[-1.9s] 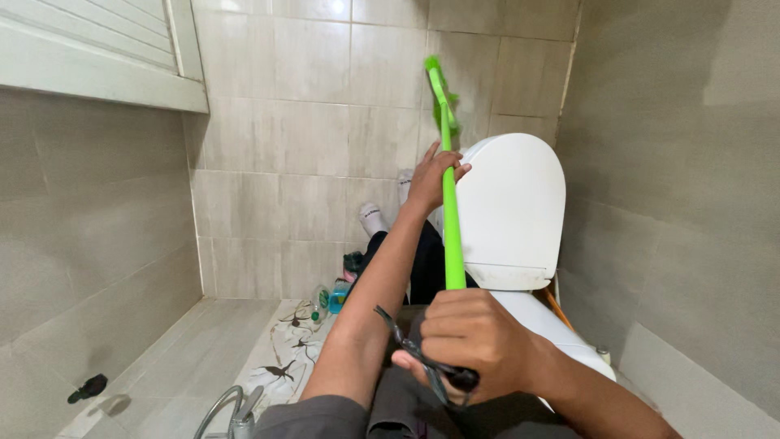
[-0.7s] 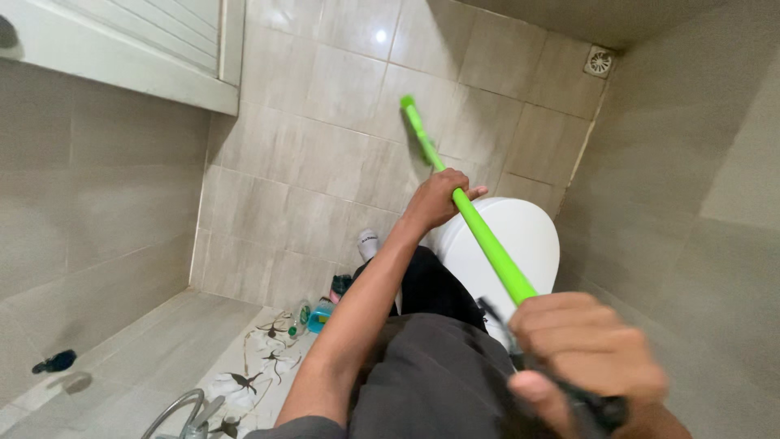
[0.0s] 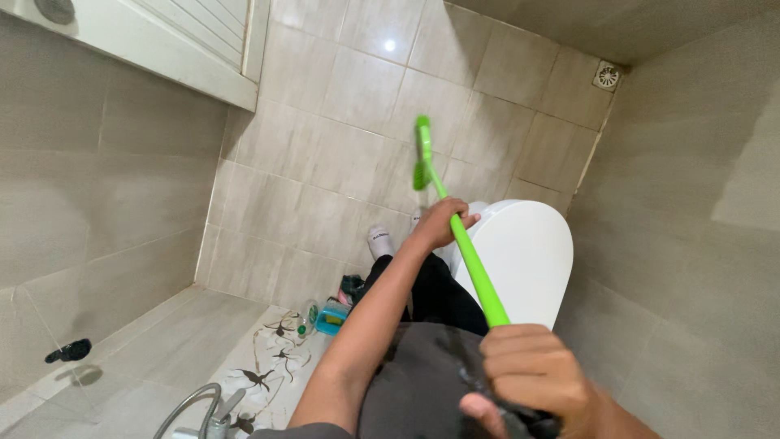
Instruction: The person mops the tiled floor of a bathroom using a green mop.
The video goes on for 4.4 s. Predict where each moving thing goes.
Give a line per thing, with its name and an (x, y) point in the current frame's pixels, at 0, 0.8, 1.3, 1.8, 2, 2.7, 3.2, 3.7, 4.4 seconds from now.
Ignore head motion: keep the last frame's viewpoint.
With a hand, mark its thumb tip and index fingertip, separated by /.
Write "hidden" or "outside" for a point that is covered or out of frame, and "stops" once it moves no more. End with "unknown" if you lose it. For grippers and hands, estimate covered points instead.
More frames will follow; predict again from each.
green long-handled mop brush: (458, 227) (405, 236) (452, 161) (499, 115) (538, 103) (458, 83) (506, 7) (480, 18) (465, 3)
left hand: (477, 218)/(457, 223) (418, 225)/(407, 234) (453, 169)/(436, 180) (490, 134)/(477, 143) (539, 124)/(519, 134) (448, 115)/(435, 124) (504, 64)/(485, 78) (468, 63)/(458, 76) (440, 43)/(433, 57)
right hand: (475, 376)/(526, 397) (489, 323)/(518, 354) (614, 182)/(617, 227) (623, 128)/(668, 159) (542, 159)/(601, 163) (584, 34)/(622, 68) outside outside outside

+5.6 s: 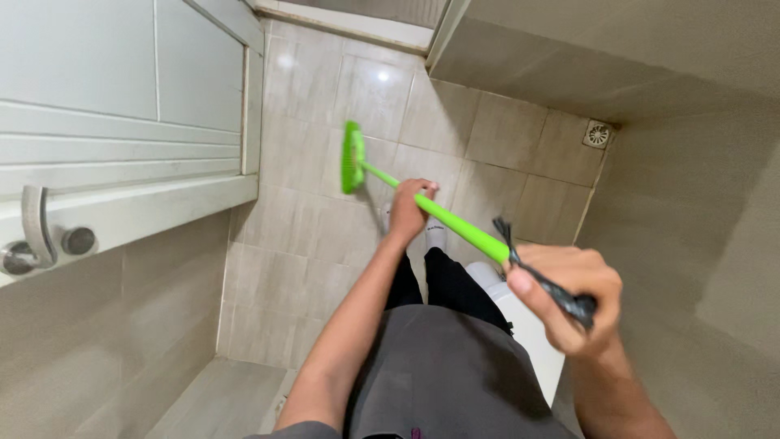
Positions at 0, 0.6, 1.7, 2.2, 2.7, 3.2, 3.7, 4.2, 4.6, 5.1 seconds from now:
green long-handled mop brush: (425, 204) (424, 180) (424, 146) (510, 156) (399, 115) (523, 160) (439, 171) (529, 212) (382, 245) (454, 280)
left hand: (433, 189)/(432, 188) (438, 177)/(422, 187) (411, 147)/(407, 147) (515, 169)/(502, 171) (392, 118)/(388, 118) (526, 173)/(514, 178) (430, 166)/(420, 180) (535, 205)/(512, 211) (387, 225)/(379, 228) (476, 247)/(466, 252)
right hand: (517, 273)/(533, 308) (595, 232)/(580, 285) (540, 184)/(555, 211) (500, 226)/(555, 239) (525, 154)/(515, 174) (533, 241)/(594, 253) (605, 197)/(594, 219) (666, 346)/(690, 351) (499, 315)/(505, 318) outside

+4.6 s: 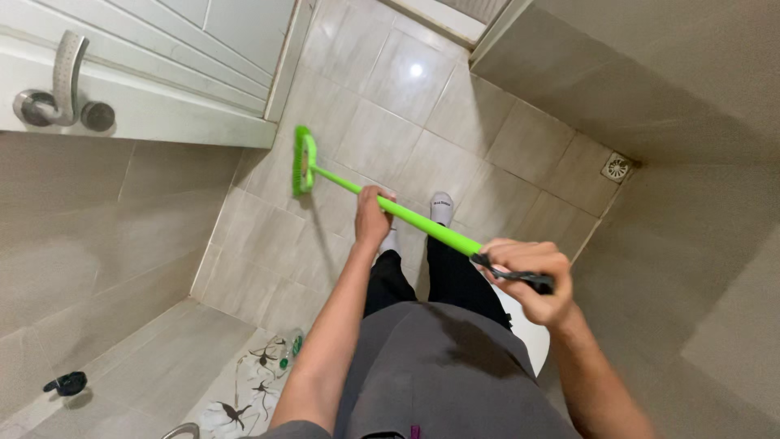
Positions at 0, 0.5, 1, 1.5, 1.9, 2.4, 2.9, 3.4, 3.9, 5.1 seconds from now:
green long-handled mop brush: (388, 205) (454, 250) (377, 246) (452, 282) (357, 275) (412, 303) (317, 297) (392, 319) (341, 323) (428, 331)
left hand: (393, 196)/(385, 197) (479, 233)/(467, 238) (388, 220)/(381, 233) (482, 261)/(470, 262) (374, 243)/(363, 251) (447, 270)/(434, 276) (332, 263)/(326, 272) (423, 283)/(412, 288) (361, 288)/(353, 295) (457, 298)/(447, 300)
right hand: (499, 279)/(504, 286) (405, 396)/(450, 403) (483, 305)/(498, 336) (364, 417)/(400, 431) (450, 351)/(459, 379) outside (378, 380)/(397, 396) outside (398, 429)/outside outside

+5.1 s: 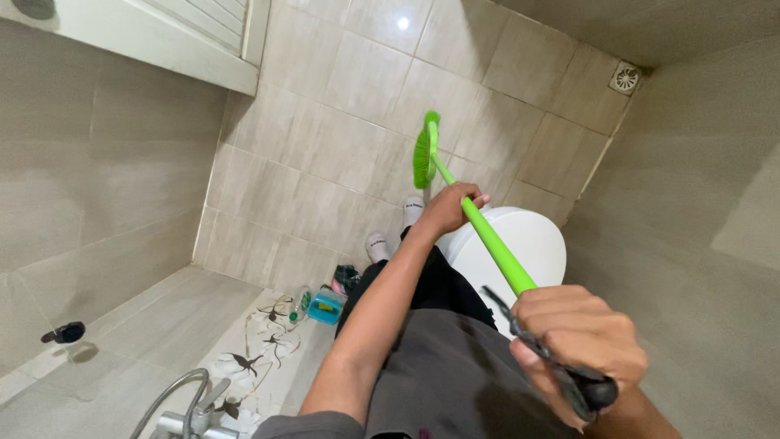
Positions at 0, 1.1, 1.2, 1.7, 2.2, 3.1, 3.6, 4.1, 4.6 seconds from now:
green long-handled mop brush: (470, 210) (446, 207) (427, 210) (517, 208) (420, 221) (446, 227) (465, 218) (455, 226) (464, 229)
left hand: (489, 198)/(476, 205) (451, 193)/(444, 198) (429, 197)/(423, 202) (520, 194)/(508, 201) (419, 209)/(410, 215) (441, 215)/(432, 216) (454, 205)/(446, 206) (450, 211)/(442, 212) (456, 215)/(447, 215)
right hand: (521, 339)/(557, 371) (613, 309)/(606, 343) (573, 283)/(564, 308) (645, 337)/(638, 349) (541, 288)/(540, 302) (563, 304)/(561, 320) (615, 299)/(603, 332) (574, 312)/(556, 318) (591, 305)/(575, 322)

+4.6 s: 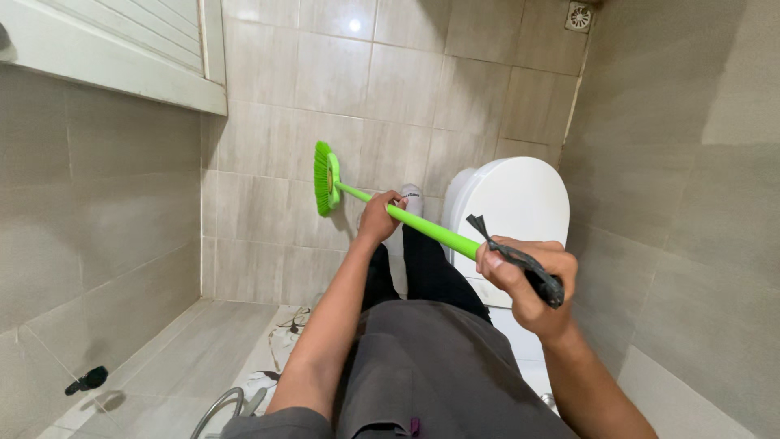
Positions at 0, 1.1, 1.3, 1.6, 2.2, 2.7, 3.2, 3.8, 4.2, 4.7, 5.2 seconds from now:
green long-handled mop brush: (397, 213) (425, 205) (419, 196) (360, 217) (415, 201) (327, 239) (282, 255) (306, 231) (316, 243) (337, 223) (388, 219)
left hand: (406, 201)/(399, 203) (439, 189)/(434, 193) (431, 183)/(424, 187) (368, 205)/(362, 212) (444, 183)/(435, 188) (348, 208)/(352, 207) (317, 217)/(321, 226) (333, 197)/(339, 208) (346, 206)/(350, 214) (362, 195)/(361, 201) (410, 194)/(410, 201)
right hand: (495, 258)/(488, 279) (516, 298)/(511, 320) (565, 286)/(563, 314) (459, 249)/(454, 256) (526, 344)/(558, 368) (374, 304)/(406, 315) (300, 350)/(336, 362) (333, 287)/(330, 295) (375, 319)/(393, 343) (455, 305)/(478, 329) (445, 323)/(449, 339)

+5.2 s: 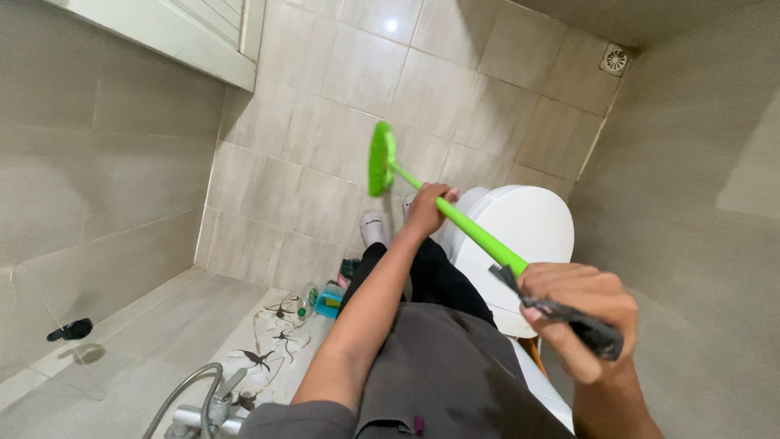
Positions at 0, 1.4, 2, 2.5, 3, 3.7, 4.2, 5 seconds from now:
green long-handled mop brush: (446, 207) (399, 200) (467, 209) (387, 215) (433, 214) (390, 240) (416, 220) (436, 202)
left hand: (455, 192)/(451, 199) (404, 200)/(400, 193) (488, 192)/(479, 201) (399, 198)/(388, 209) (444, 198)/(431, 208) (396, 226)/(392, 235) (428, 202)/(420, 214) (452, 185)/(439, 197)
right hand: (532, 308)/(531, 325) (520, 224)/(531, 247) (475, 303)/(486, 320) (513, 241)/(512, 265) (545, 253)/(551, 294) (481, 252)/(474, 266) (538, 281)/(551, 315) (524, 312)/(541, 347)

